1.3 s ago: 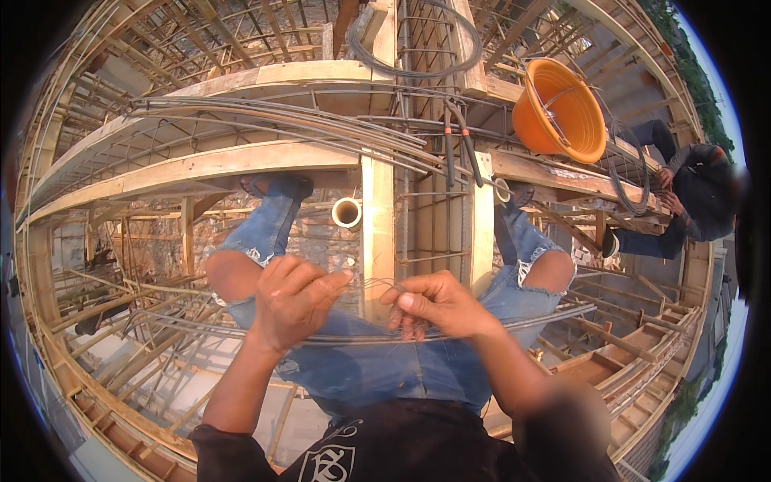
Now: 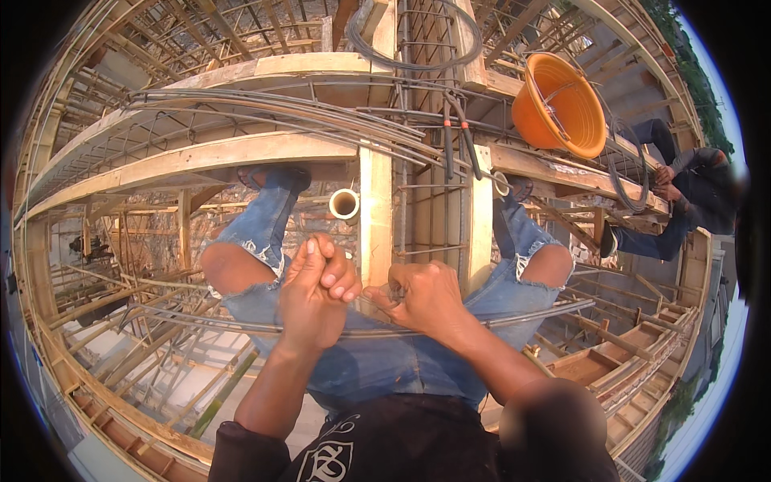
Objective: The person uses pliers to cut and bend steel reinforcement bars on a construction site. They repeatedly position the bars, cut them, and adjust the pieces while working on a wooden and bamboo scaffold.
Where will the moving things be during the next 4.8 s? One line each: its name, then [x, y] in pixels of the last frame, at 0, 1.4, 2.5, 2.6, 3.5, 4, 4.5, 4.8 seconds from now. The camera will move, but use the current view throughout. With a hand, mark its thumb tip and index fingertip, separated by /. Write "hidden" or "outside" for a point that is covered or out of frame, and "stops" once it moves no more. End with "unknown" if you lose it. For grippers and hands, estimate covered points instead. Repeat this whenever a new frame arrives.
bundle of hooked steel rebars: [367, 333] [346, 335] hidden hidden [406, 362] [407, 331] [411, 321] [415, 319]
strands of thin tie wire: [376, 290] [472, 250] [594, 243] [595, 240] [582, 319] [581, 279] stops
left hand: [306, 237]/[328, 248] [360, 334]/[339, 297] unknown
right hand: [374, 297]/[397, 286] [471, 266]/[452, 277] [586, 278]/[556, 274] [591, 269]/[558, 263] [588, 334]/[585, 328] [581, 280]/[570, 279] stops

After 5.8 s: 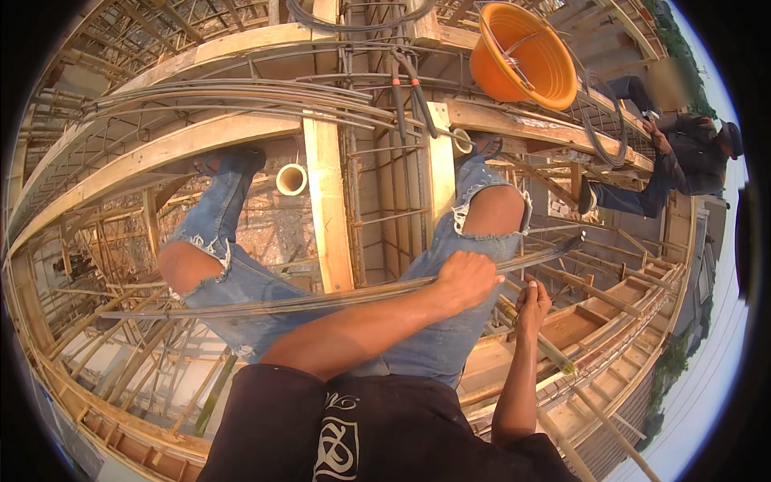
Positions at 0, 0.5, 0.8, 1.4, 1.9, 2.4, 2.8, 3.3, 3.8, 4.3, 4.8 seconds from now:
bundle of hooked steel rebars: [349, 296] [342, 296] [371, 296] [391, 286] [440, 295] [422, 300] [422, 297] [422, 299] [414, 304] [417, 306] [459, 322]
strands of thin tie wire: [524, 275] [526, 261] [532, 253] [522, 296] [517, 286] [498, 291] [498, 287] [494, 302] [510, 302] [516, 284] [530, 312]
left hand: [507, 283]/[479, 281] [515, 279]/[499, 270] [501, 281]/[473, 282] [438, 274]/[413, 286] [470, 296]/[450, 302] [509, 278]/[503, 280] [503, 280]/[502, 267] [501, 286]/[500, 270] [500, 297]/[504, 285] [505, 303]/[503, 291] [531, 312]/[524, 317]
right hand: [534, 279]/[527, 275] [531, 268]/[517, 264] [540, 257]/[522, 261] [521, 296]/[512, 293] [529, 283]/[507, 277] [503, 292]/[493, 298] [497, 300]/[489, 293] [497, 324]/[494, 317] [524, 322]/[527, 320] [523, 250]/[529, 238] [524, 308]/[544, 283]

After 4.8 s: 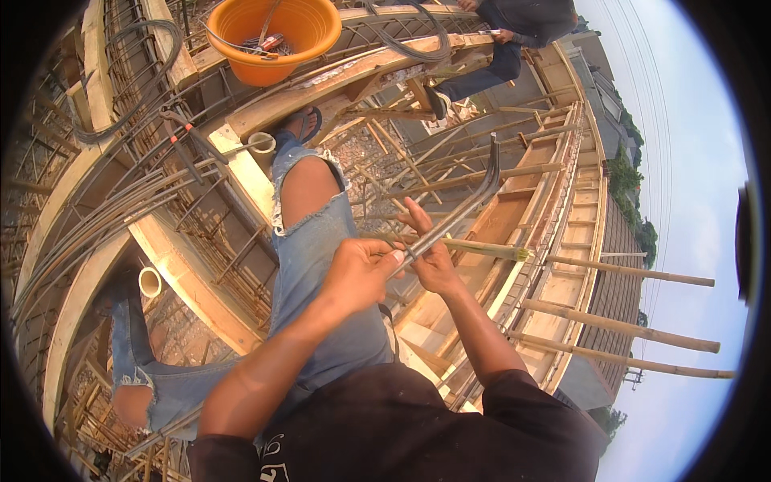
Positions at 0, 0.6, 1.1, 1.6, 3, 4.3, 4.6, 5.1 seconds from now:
bundle of hooked steel rebars: [337, 311] [329, 301] [300, 314] [298, 316] [300, 310] [263, 355] [286, 347] [285, 320]
strands of thin tie wire: [406, 253] [398, 245] [382, 251] [379, 250] [382, 243] hidden hidden [385, 241]
pliers with black and orange handles: [182, 134] [182, 134] [182, 134] [182, 134] [182, 134] [210, 113] [339, 88] [445, 270]
left hand: [400, 256]/[400, 262] [397, 253]/[388, 241] [368, 266]/[372, 239] [380, 254]/[371, 242] [387, 244]/[371, 245] [409, 232]/[407, 224] [406, 249]/[398, 243] [378, 263]/[374, 241]
right hand: [401, 252]/[404, 215] [398, 254]/[393, 250] [389, 249]/[384, 264] [387, 253]/[386, 269] [398, 258]/[387, 263] [219, 130]/[230, 124] [350, 147]/[349, 140] [479, 296]/[473, 275]

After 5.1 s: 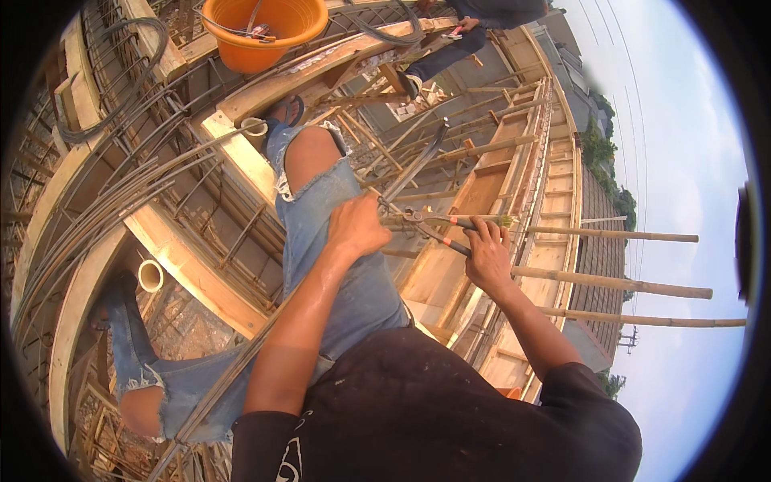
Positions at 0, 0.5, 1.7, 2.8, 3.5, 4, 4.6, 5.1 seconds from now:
bundle of hooked steel rebars: [293, 295] [292, 291] [284, 298] [292, 280] [266, 248] [251, 244] [281, 254] [280, 290]
strands of thin tie wire: [384, 205] [377, 205] [376, 208] [370, 207] [318, 186] [303, 177] [336, 192] [346, 215]
pliers with black and orange handles: [443, 228] [416, 288] [397, 263] [391, 254] [362, 212] [356, 200] [385, 242] [397, 253]
left hand: [380, 227]/[373, 207] [373, 215]/[367, 198] [368, 213]/[363, 198] [363, 215]/[363, 195] [314, 197]/[318, 175] [299, 189]/[300, 169] [328, 208]/[327, 180] [333, 235]/[325, 210]
right hand: [477, 252]/[468, 232] [427, 324]/[418, 296] [396, 304]/[396, 269] [394, 299]/[392, 285] [382, 261]/[369, 245] [375, 232]/[360, 213] [396, 272]/[386, 263] [416, 288]/[408, 258]

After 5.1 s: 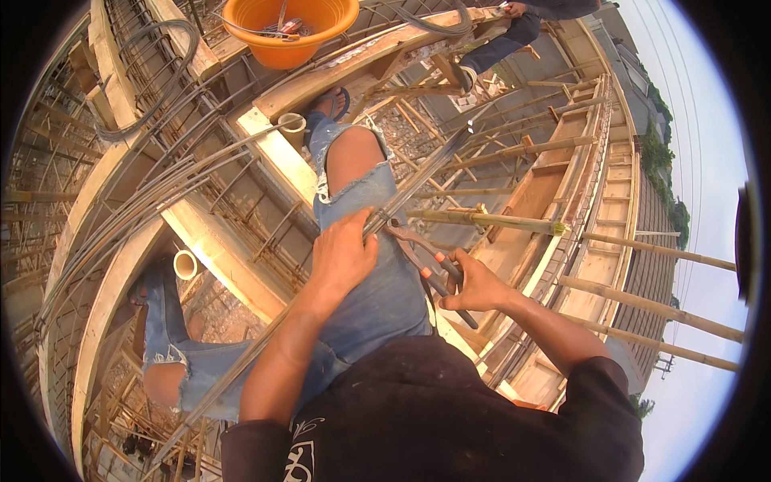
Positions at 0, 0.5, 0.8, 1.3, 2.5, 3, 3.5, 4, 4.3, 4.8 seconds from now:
strands of thin tie wire: [384, 217] [386, 209] [390, 211] [397, 216] [407, 190] [408, 200] [401, 195] [397, 189] [401, 191] [404, 203]
pliers with black and orange handles: [430, 263] [448, 220] [451, 214] [454, 249] [468, 208] [458, 239] [444, 245] [459, 215] [460, 217] [449, 252]
left hand: [365, 238]/[360, 212] [308, 302]/[289, 307] [309, 304]/[288, 309] [317, 306]/[296, 307] [324, 280]/[302, 274] [323, 287]/[305, 281] [325, 277]/[303, 288] [322, 267]/[300, 282] [324, 270]/[301, 290] [328, 278]/[306, 295]
right hand: [448, 300]/[445, 266] [494, 232]/[486, 211] [485, 220]/[476, 202] [476, 288]/[472, 279] [526, 223]/[513, 192] [492, 273]/[480, 283] [456, 290]/[459, 289] [500, 258]/[497, 224] [513, 249]/[507, 221] [483, 289]/[462, 300]

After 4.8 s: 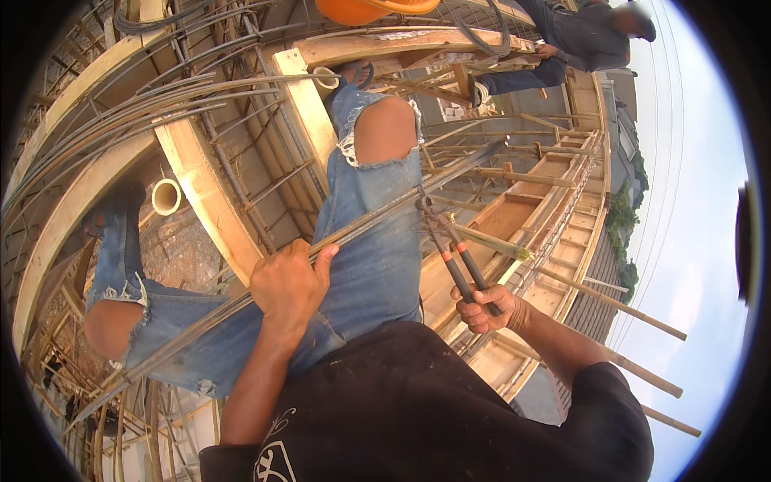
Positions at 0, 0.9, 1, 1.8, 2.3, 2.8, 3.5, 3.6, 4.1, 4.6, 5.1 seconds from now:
bundle of hooked steel rebars: [311, 252] [315, 247] [314, 253] [316, 243] [312, 246] [311, 245] [203, 240] [115, 246] hidden [159, 473] [351, 459]
strands of thin tie wire: [422, 192] [423, 188] [423, 192] [423, 183] [418, 183] [416, 185] [361, 93] [239, 27] hidden hidden hidden
pliers with black and orange handles: [453, 248] [466, 237] [461, 247] [474, 220] [458, 239] [461, 236] [430, 270] [413, 270] [409, 240] [384, 192] [233, 182]
left hand: [335, 247]/[303, 260] [337, 245]/[304, 254] [338, 246]/[306, 258] [336, 242]/[303, 255] [333, 244]/[300, 252] [329, 245]/[296, 255] [225, 233]/[200, 262] [127, 249]/[123, 280] unknown
right hand: [479, 290]/[454, 296] [489, 279]/[480, 275] [486, 279]/[466, 291] [517, 260]/[507, 233] [486, 288]/[463, 288] [496, 267]/[476, 258] [459, 306]/[450, 304] [448, 303]/[437, 299] [437, 272]/[425, 268] [412, 223]/[395, 180] [272, 204]/[255, 182]

